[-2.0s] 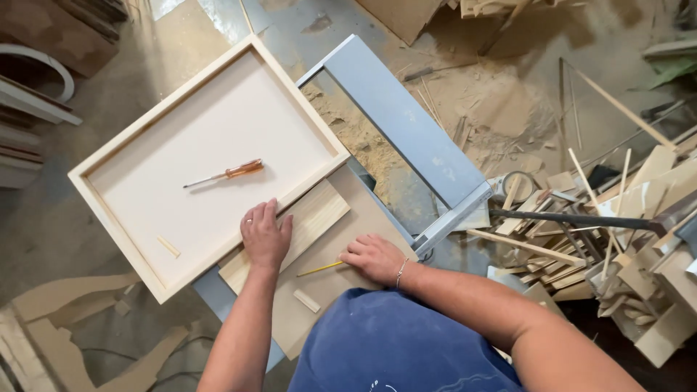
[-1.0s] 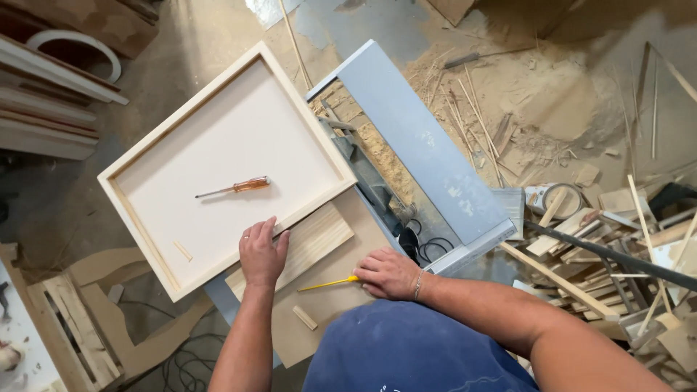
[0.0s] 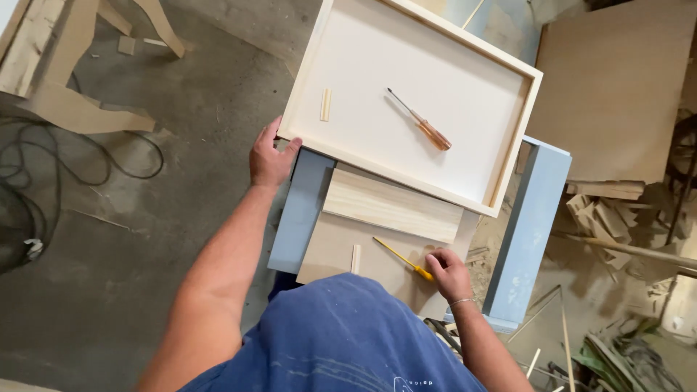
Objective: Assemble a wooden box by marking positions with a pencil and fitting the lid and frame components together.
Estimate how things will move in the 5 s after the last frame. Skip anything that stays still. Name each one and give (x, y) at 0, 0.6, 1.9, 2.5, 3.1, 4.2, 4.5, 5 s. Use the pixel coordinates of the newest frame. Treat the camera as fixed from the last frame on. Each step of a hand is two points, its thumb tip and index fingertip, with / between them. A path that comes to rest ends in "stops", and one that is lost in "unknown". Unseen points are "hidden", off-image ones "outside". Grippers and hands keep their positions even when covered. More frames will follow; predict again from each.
hinged wooden lid frame: (412, 94) (409, 95) (396, 89) (395, 91) (396, 90) (403, 91) (402, 95) (433, 52)
left hand: (298, 141)/(281, 119) (310, 71)/(309, 49) (293, 50)/(300, 61) (296, 51)/(304, 69) (302, 47)/(312, 66) (303, 95)/(291, 76) (295, 105)/(285, 93) (291, 97)/(282, 83)
right hand: (427, 256)/(428, 255) (426, 254)/(427, 261) (494, 191)/(496, 202) (494, 191)/(492, 199) (494, 191)/(493, 193) (432, 240)/(440, 233) (400, 271)/(410, 259) (403, 280)/(412, 266)

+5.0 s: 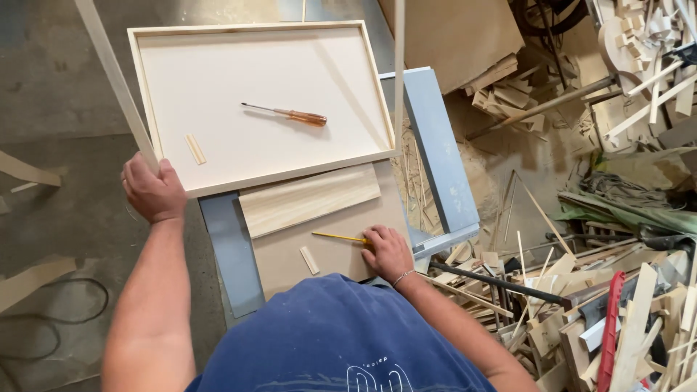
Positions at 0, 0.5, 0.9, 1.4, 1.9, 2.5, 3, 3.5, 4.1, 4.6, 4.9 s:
hinged wooden lid frame: (256, 54) (270, 175) (310, 248) (313, 264) (320, 271) (263, 102) (259, 96) (261, 104) (272, 93) stops
yellow screwdriver: (346, 237) (358, 234) (358, 232) (352, 206) stops
left hand: (162, 163)/(143, 157) (140, 191)/(136, 202) (171, 274)/(156, 274) (203, 331)/(174, 314) (195, 339)/(168, 320) (144, 170)/(126, 166) (157, 133)/(145, 141) (159, 168)/(155, 167) (157, 351)/(148, 352) (78, 320)/(80, 316) (34, 273)/(42, 282)
right hand: (364, 252)/(364, 236) (381, 246)/(382, 241) (384, 242)/(387, 224) (392, 310)/(395, 298) (406, 317)/(406, 308) (395, 286)/(393, 281) (391, 277)/(388, 276) (379, 303)/(377, 299) (332, 357)/(338, 365) (238, 301)/(246, 307) (203, 289)/(210, 293)

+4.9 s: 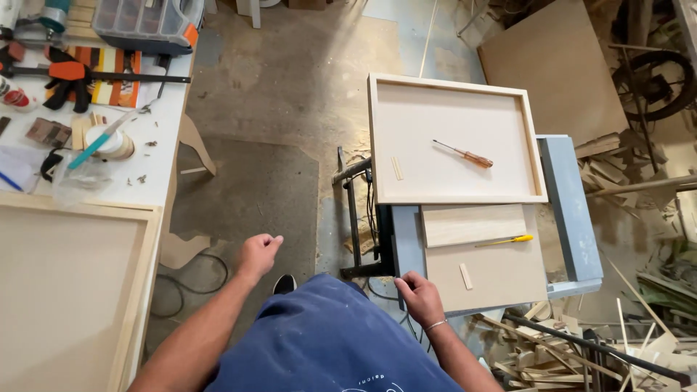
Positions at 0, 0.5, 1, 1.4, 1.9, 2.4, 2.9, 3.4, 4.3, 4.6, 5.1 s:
hinged wooden lid frame: (455, 139) (455, 139) (455, 139) (453, 136) (452, 140) (445, 142) (448, 144) (444, 143) (444, 142) (441, 140) (437, 144)
left hand: (279, 240)/(278, 248) (325, 151)/(322, 152) (366, 78)/(366, 61) (384, 78)/(381, 74) (379, 78)/(377, 71) (414, 81)/(414, 75) (428, 82)/(419, 73) (427, 83)/(418, 74) (425, 81)/(416, 74) stops
right hand: (397, 281)/(399, 285) (398, 233)/(408, 223) (387, 203)/(403, 212) (360, 189)/(377, 200) (359, 199)/(371, 201) (368, 189)/(378, 200) (369, 186)/(376, 202) (367, 185)/(376, 200) (384, 178)/(393, 198) (406, 177)/(419, 198) (436, 183)/(451, 197)

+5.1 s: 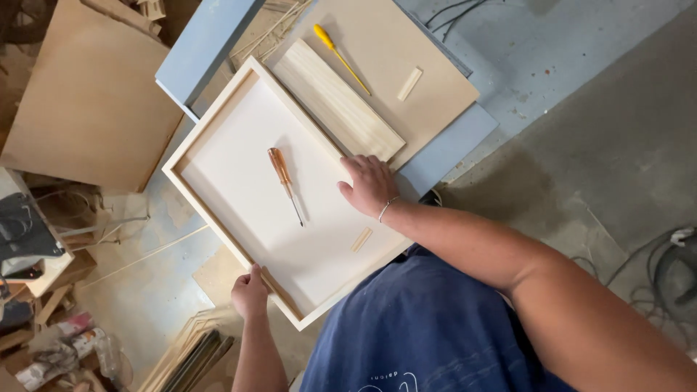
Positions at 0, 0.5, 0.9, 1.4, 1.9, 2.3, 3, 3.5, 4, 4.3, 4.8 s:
left hand: (257, 268)/(260, 279) (283, 295)/(295, 309) (288, 304)/(299, 314) (286, 298)/(297, 303) (365, 267)/(351, 279) (410, 200)/(396, 205) (401, 196)/(400, 206) (403, 195)/(402, 201) (394, 194)/(391, 203) (412, 204)/(395, 213) (392, 209)/(384, 237)
right hand: (344, 185)/(343, 159) (358, 159)/(352, 124) (370, 166)/(364, 142) (404, 174)/(394, 157) (403, 83)/(393, 72) (439, 85)/(428, 79) (324, 24)/(307, 19) (255, 44)/(254, 34) (264, 45)/(256, 36) (266, 43)/(260, 38) (270, 42)/(263, 48)

